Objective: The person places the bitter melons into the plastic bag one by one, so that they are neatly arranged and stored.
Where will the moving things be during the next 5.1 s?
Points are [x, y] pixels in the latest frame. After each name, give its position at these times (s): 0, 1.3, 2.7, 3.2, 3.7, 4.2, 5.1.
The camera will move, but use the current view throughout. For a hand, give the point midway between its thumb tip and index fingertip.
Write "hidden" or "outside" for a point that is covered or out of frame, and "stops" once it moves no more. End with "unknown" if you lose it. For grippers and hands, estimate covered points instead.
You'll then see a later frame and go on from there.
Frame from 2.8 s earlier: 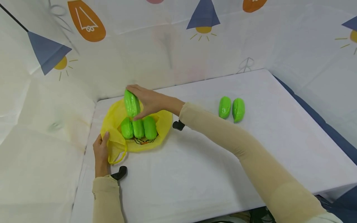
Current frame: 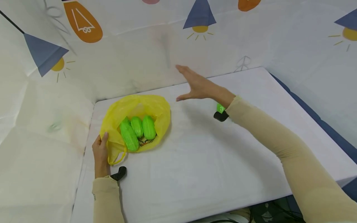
green bitter melon: [221, 107] [222, 107] [166, 85] [135, 107] [133, 126] [137, 127] [137, 126]
right hand: [176, 83] [223, 107] [164, 86] [131, 108] [128, 127] stops

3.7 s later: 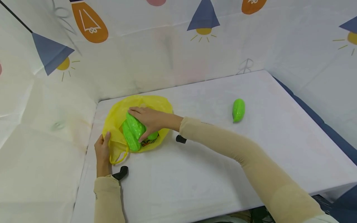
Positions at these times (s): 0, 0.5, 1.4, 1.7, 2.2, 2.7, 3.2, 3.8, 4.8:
green bitter melon: [239, 110] [239, 110] [239, 110] [239, 110] [239, 110] [239, 110] [238, 110] [238, 111] [169, 86]
right hand: [132, 126] [136, 127] [134, 127] [141, 114] [210, 87] [236, 104] [240, 109] [238, 111] [167, 86]

